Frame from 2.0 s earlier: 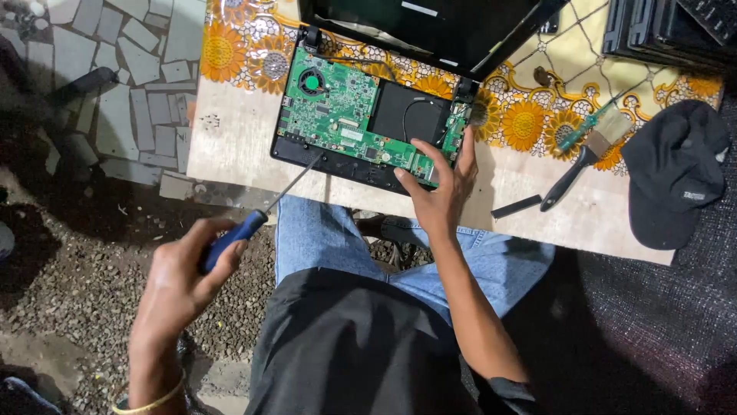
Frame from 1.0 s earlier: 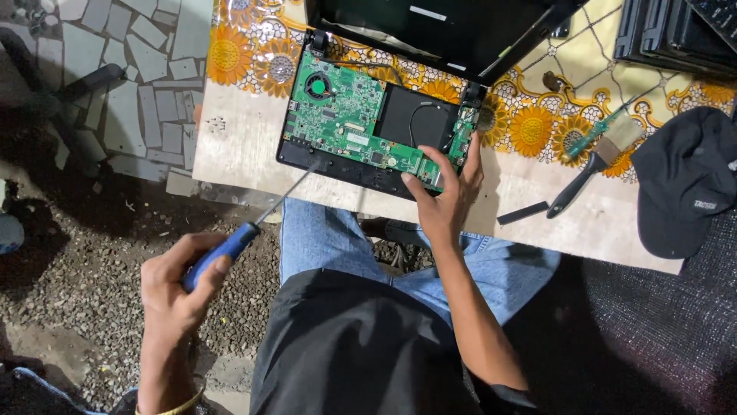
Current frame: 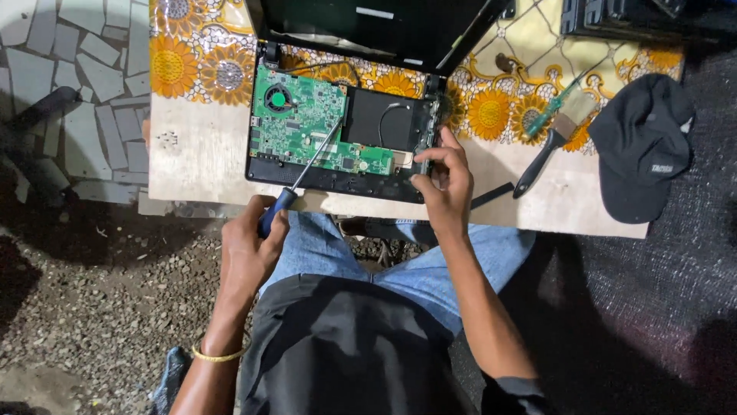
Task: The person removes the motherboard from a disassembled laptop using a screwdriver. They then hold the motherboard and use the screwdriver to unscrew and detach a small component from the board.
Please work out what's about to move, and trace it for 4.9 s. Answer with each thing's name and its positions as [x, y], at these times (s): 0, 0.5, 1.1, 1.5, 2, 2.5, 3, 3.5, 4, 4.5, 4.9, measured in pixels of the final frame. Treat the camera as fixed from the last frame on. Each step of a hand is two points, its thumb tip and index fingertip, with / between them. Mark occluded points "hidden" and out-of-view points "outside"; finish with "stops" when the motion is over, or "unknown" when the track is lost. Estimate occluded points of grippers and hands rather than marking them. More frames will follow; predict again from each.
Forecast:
blue-handled screwdriver: [297, 184] [310, 180] [221, 119] [232, 111] [230, 118] stops
left hand: [282, 218]/[282, 214] [301, 213]/[294, 203] [235, 163]/[209, 152] [246, 136]/[215, 115] [427, 97]/[419, 92] [423, 106]/[416, 112] [417, 109]/[411, 111] [429, 103]/[425, 109] [413, 133]/[411, 120] [427, 92]/[432, 81] [408, 136]/[410, 140]
right hand: [415, 173]/[417, 160] [373, 187]/[400, 152] [386, 184]/[404, 153] [418, 152]/[451, 130] [433, 139]/[443, 131] [431, 133]/[445, 127] [431, 131]/[443, 123] [432, 134]/[442, 126] [431, 128]/[443, 125] stops

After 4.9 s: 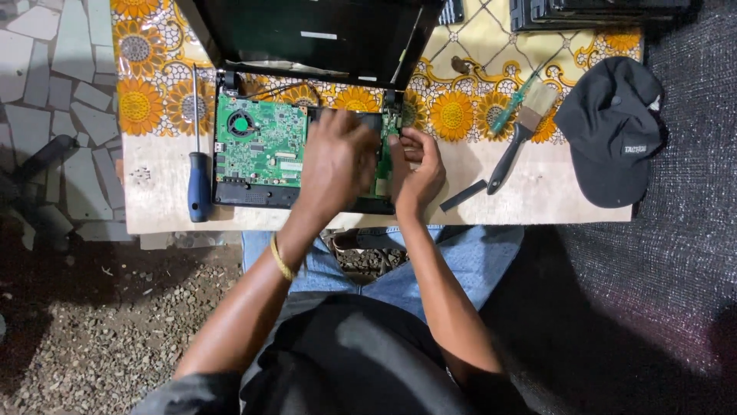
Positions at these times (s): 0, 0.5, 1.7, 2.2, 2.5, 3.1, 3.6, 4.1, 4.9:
black laptop chassis with screen: [311, 99] [311, 99] [311, 99] [311, 99] [311, 99] [344, 112] stops
green motherboard with fan: [268, 143] [268, 143] [268, 143] [268, 143] [268, 143] [268, 143] [292, 170] [306, 190] [480, 110]
small green L-shaped circuit board: [386, 156] [386, 156] [498, 110] [491, 102] stops
left hand: [368, 147]/[371, 150] [370, 203]/[365, 175] [467, 150]/[475, 126] [364, 147]/[358, 122] [249, 196]/[226, 171] [277, 216]/[267, 198] [264, 212]/[256, 192] stops
right hand: [390, 137]/[403, 133] [405, 136]/[404, 131] [401, 131]/[411, 124] [388, 141]/[405, 133] [404, 140]/[409, 133] [364, 163]/[371, 152] [342, 212]/[344, 166] [357, 224]/[358, 188] [447, 174]/[451, 150]

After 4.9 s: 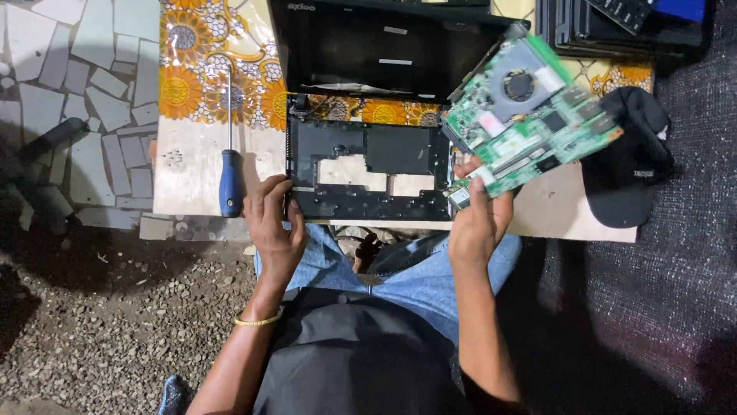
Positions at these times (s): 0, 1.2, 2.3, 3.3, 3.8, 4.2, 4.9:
green motherboard with fan: [527, 115] [509, 169] [505, 166] [511, 174] [529, 178] [513, 170] [501, 174]
left hand: [290, 199]/[292, 184] [440, 196]/[427, 204] [425, 204]/[421, 197] [334, 185]/[335, 177] [340, 222]/[344, 206] [348, 223]/[346, 199] [339, 69]/[335, 7]
right hand: [475, 178]/[480, 157] [446, 197]/[450, 195] [440, 200]/[458, 188] [450, 200]/[464, 187] [455, 214]/[474, 194] [444, 212]/[463, 187] [439, 207]/[453, 186]

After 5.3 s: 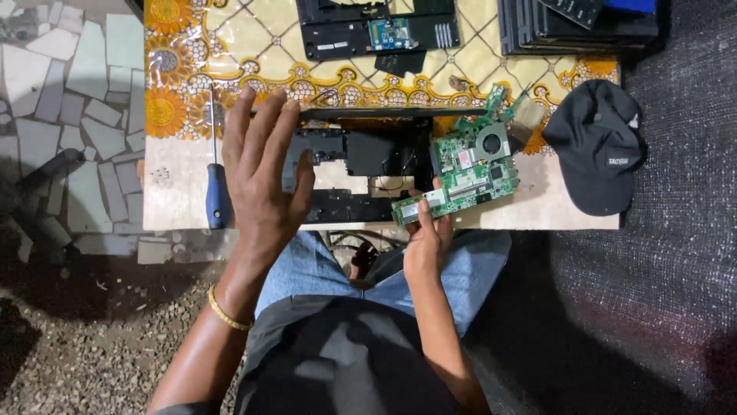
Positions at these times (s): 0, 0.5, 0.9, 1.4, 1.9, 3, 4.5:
black laptop chassis with screen: [350, 141] [351, 136] [351, 136] [339, 105] [327, 99] [334, 109] [334, 109]
green motherboard with fan: [472, 168] [482, 169] [483, 166] [497, 149] [469, 149] [447, 151] [458, 164]
left hand: [303, 148]/[295, 106] [312, 196]/[285, 163] [277, 92]/[220, 20] [243, 30]/[257, 38] [230, 29]/[237, 23] [303, 107]/[300, 110] [381, 235]/[379, 214]
right hand: [423, 202]/[436, 183] [436, 207]/[447, 185] [438, 206]/[449, 184] [446, 201]/[456, 173] [420, 199]/[432, 173] [406, 202]/[417, 176] [404, 213]/[418, 188]

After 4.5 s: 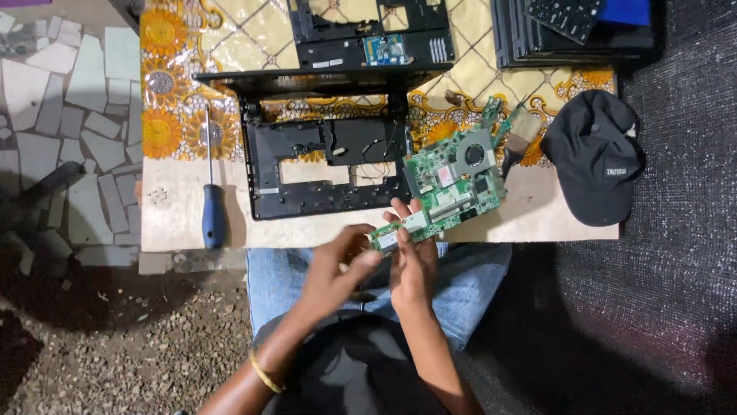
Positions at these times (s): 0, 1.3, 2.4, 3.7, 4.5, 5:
blue-handled screwdriver: [211, 179] [188, 187] [336, 273] [342, 284] [352, 297] [350, 296]
green motherboard with fan: [454, 180] [481, 195] [498, 211] [471, 251] [539, 282] [535, 277]
left hand: [378, 255]/[376, 232] [185, 213]/[192, 200] [331, 299]/[328, 270] [342, 315]/[327, 285] [335, 318]/[328, 326] [326, 307]/[323, 334]
right hand: [400, 230]/[415, 204] [456, 213]/[450, 177] [428, 212]/[423, 185] [419, 225]/[413, 208] [464, 252]/[461, 241] [460, 246]/[452, 228]

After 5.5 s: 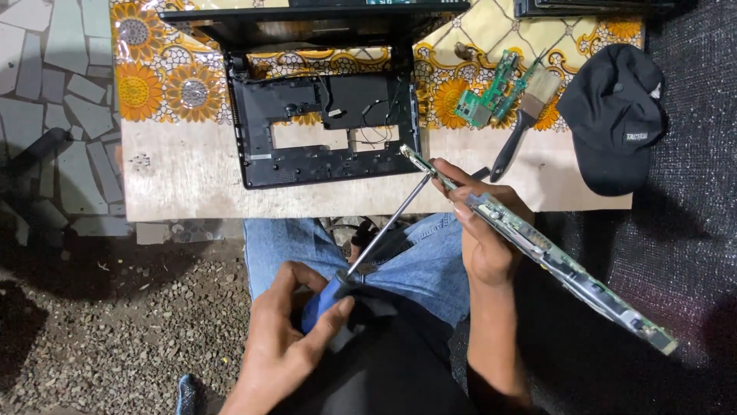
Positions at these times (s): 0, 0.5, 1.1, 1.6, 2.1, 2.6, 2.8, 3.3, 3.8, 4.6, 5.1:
blue-handled screwdriver: [351, 270] [347, 271] [345, 268] [344, 269] [344, 271] [346, 266] [349, 264] [344, 257] [348, 263] [344, 257] [350, 262]
green motherboard with fan: [539, 247] [533, 246] [530, 237] [533, 237] [534, 237] [537, 235] [537, 236] [535, 237] [540, 235] [534, 232] [526, 243]
left hand: [348, 303]/[322, 301] [341, 294]/[331, 273] [342, 297]/[320, 267] [323, 290]/[327, 305] [330, 293]/[326, 303] [335, 291]/[337, 273] [331, 291]/[328, 292] [339, 299]/[301, 291] [320, 285]/[332, 285] [324, 286]/[324, 266] [338, 298]/[315, 288]
right hand: [460, 208]/[448, 199] [454, 211]/[453, 201] [449, 208]/[441, 194] [450, 205]/[445, 197] [449, 207]/[444, 200] [453, 206]/[445, 196] [456, 206]/[449, 192] [456, 204]/[448, 190] [452, 200]/[450, 191] [434, 188]/[458, 194] [439, 188]/[459, 196]

